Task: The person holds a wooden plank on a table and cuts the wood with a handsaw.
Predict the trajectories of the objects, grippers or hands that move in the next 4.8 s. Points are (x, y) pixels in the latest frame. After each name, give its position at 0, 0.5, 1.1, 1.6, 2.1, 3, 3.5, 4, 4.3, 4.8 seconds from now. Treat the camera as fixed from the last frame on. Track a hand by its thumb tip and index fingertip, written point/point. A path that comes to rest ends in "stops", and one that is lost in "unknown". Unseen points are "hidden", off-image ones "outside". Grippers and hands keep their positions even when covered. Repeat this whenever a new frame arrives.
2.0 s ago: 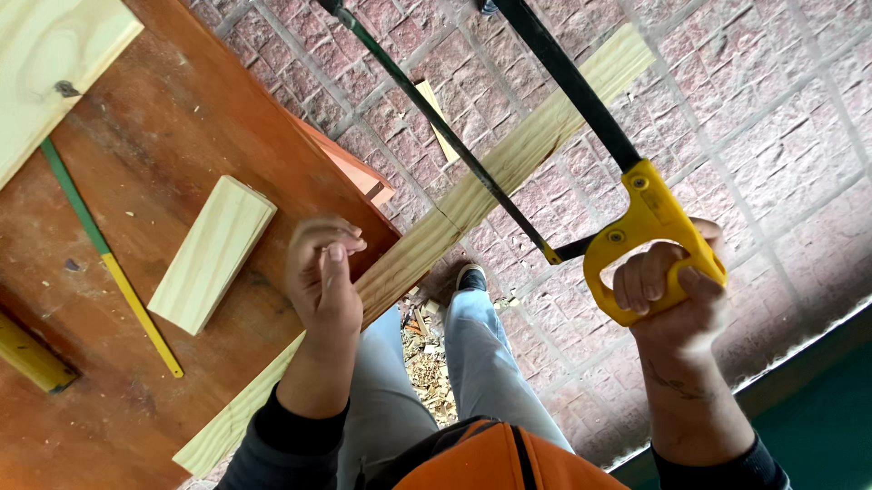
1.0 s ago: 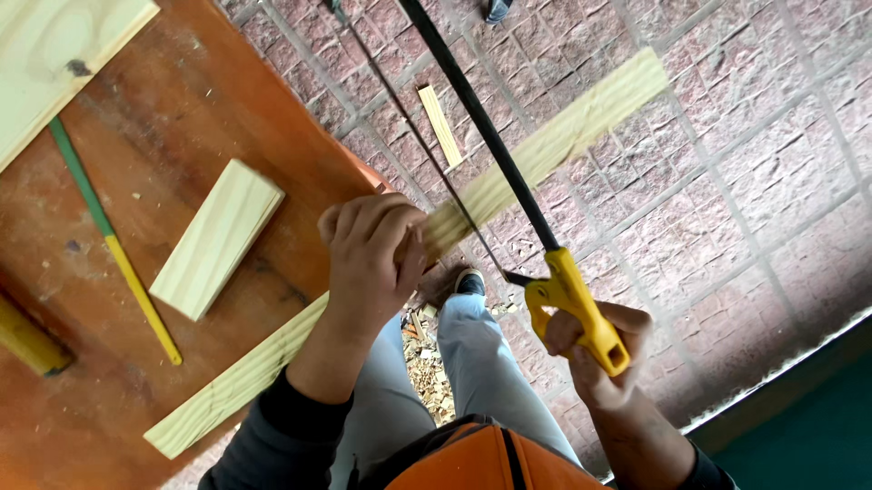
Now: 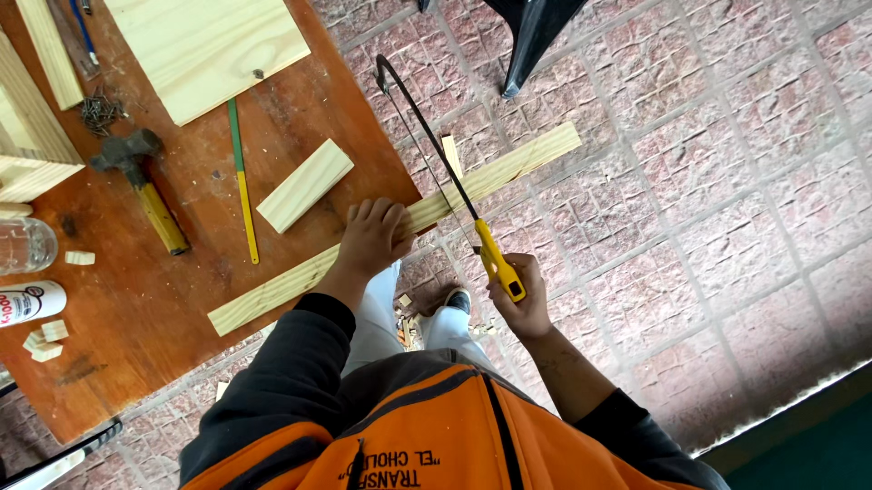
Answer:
hacksaw with yellow handle: (452, 177) (455, 201) (443, 178) (454, 179) (466, 227) (478, 223) (467, 214) (473, 223) (457, 182) (474, 233)
long narrow wooden plank: (402, 225) (406, 220) (407, 216) stops
left hand: (410, 241)/(403, 212) (428, 221)/(423, 187) (428, 224)/(423, 190) (427, 224)/(424, 190) stops
right hand: (494, 285)/(502, 258) (498, 305)/(503, 292) (485, 292)/(484, 299) (482, 291)/(481, 296) (502, 336)/(502, 340) (507, 332)/(506, 338) (502, 322)/(504, 329) (502, 328)/(502, 335) (493, 297)/(491, 308) (515, 337)/(518, 341)

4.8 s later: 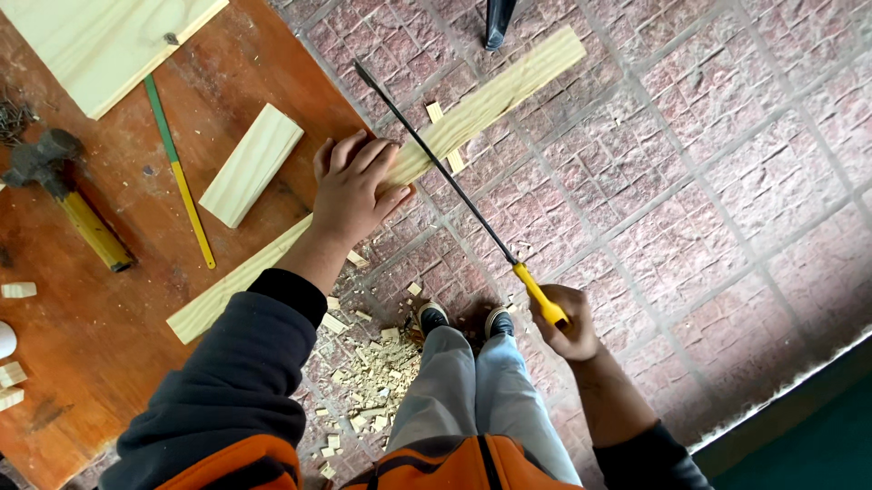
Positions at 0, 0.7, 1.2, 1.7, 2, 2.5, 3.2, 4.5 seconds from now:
hacksaw with yellow handle: (463, 197) (409, 105) (427, 107) (412, 92) (456, 159) (441, 122) (426, 103) (448, 128)
right hand: (530, 316)/(534, 321) (470, 240)/(474, 249) (474, 247)/(478, 261) (465, 222)/(469, 242) (500, 287)/(503, 302) (500, 251)/(504, 273) (475, 234)/(478, 256) (492, 249)/(496, 271)

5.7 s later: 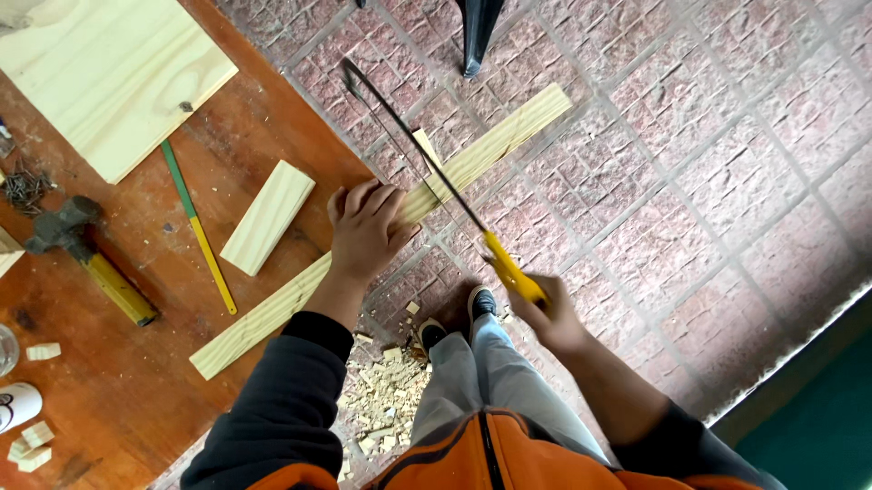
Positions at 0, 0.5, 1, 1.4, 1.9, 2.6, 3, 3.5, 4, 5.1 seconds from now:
hacksaw with yellow handle: (447, 184) (467, 194) (463, 192) (418, 151) (399, 136) (455, 186) (482, 243) (490, 231) (426, 157) (374, 102)
right hand: (503, 289)/(511, 309) (516, 298)/(523, 313) (514, 300)/(518, 320) (486, 267)/(492, 280) (466, 253)/(474, 268) (515, 292)/(520, 311) (548, 345)/(552, 356) (567, 342)/(576, 306) (509, 225)/(499, 203) (406, 146)/(404, 131)

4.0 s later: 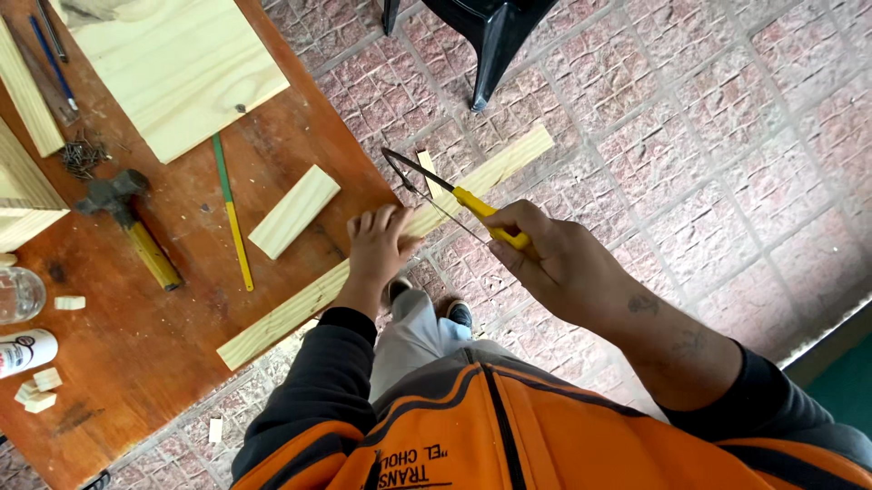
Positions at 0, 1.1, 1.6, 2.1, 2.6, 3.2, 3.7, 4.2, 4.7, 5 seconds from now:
hacksaw with yellow handle: (451, 191) (407, 138) (450, 171) (460, 191) (468, 214) (479, 244) (491, 239) (510, 235) (488, 254) (496, 250)
right hand: (504, 246)/(498, 230) (427, 176)/(427, 163) (483, 215)/(475, 197) (514, 254)/(504, 233) (531, 292)/(523, 270) (540, 333)/(535, 314) (556, 336)/(554, 317) (577, 324)/(574, 305) (550, 335)/(542, 300) (554, 319)/(543, 291)

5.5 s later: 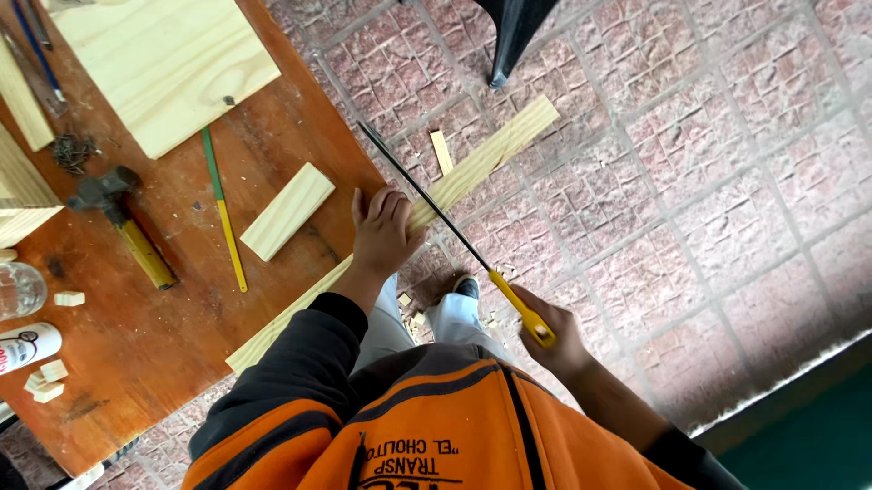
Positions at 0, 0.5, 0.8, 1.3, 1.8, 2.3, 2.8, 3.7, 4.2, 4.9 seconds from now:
hacksaw with yellow handle: (459, 237) (423, 188) (426, 185) (412, 167) (412, 157) (416, 161) (460, 202) (393, 132) (401, 159) (438, 170)
right hand: (521, 324)/(509, 288) (494, 285)/(482, 247) (494, 279)/(482, 244) (481, 266)/(475, 237) (476, 259)/(472, 232) (478, 267)/(478, 236) (507, 294)/(506, 260) (408, 161)/(412, 153) (437, 223)/(436, 203) (482, 232)/(485, 214)

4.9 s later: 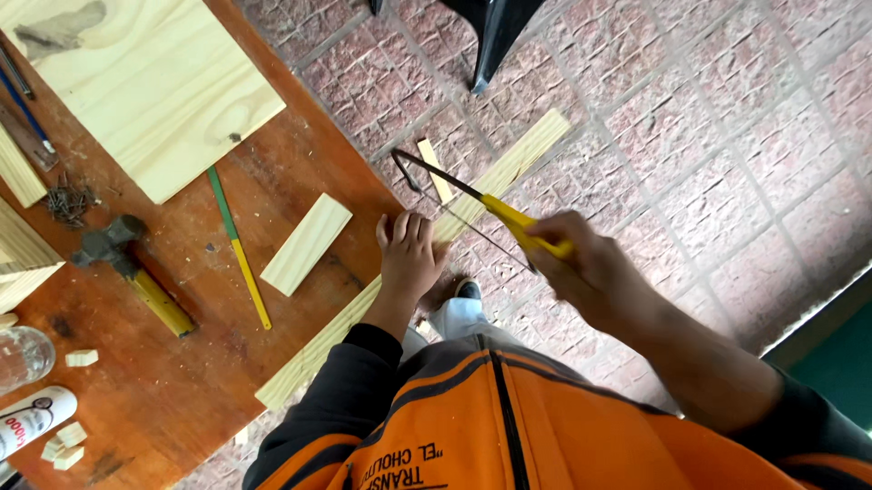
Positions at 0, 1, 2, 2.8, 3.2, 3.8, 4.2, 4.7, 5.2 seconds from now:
hacksaw with yellow handle: (480, 197) (537, 252) (404, 185) (412, 189) (407, 185) (408, 186) (413, 188) (442, 229) (439, 216)
long narrow wooden plank: (420, 257) (419, 259) (402, 276) (407, 274) (410, 268) (414, 268) (414, 271) (411, 276) (408, 277)
left hand: (445, 250)/(427, 230) (448, 245)/(428, 227) (427, 271)/(411, 244) (427, 279)/(427, 251) (399, 296)/(404, 268) (407, 299)/(409, 258) (414, 297)/(403, 256) stops
right hand: (532, 255)/(528, 236) (616, 347)/(607, 314) (442, 241)/(437, 221) (434, 241)/(437, 226) (446, 247)/(444, 238) (455, 263)/(453, 250) (450, 253)/(452, 246) (501, 297)/(506, 252) (483, 273)/(478, 249)

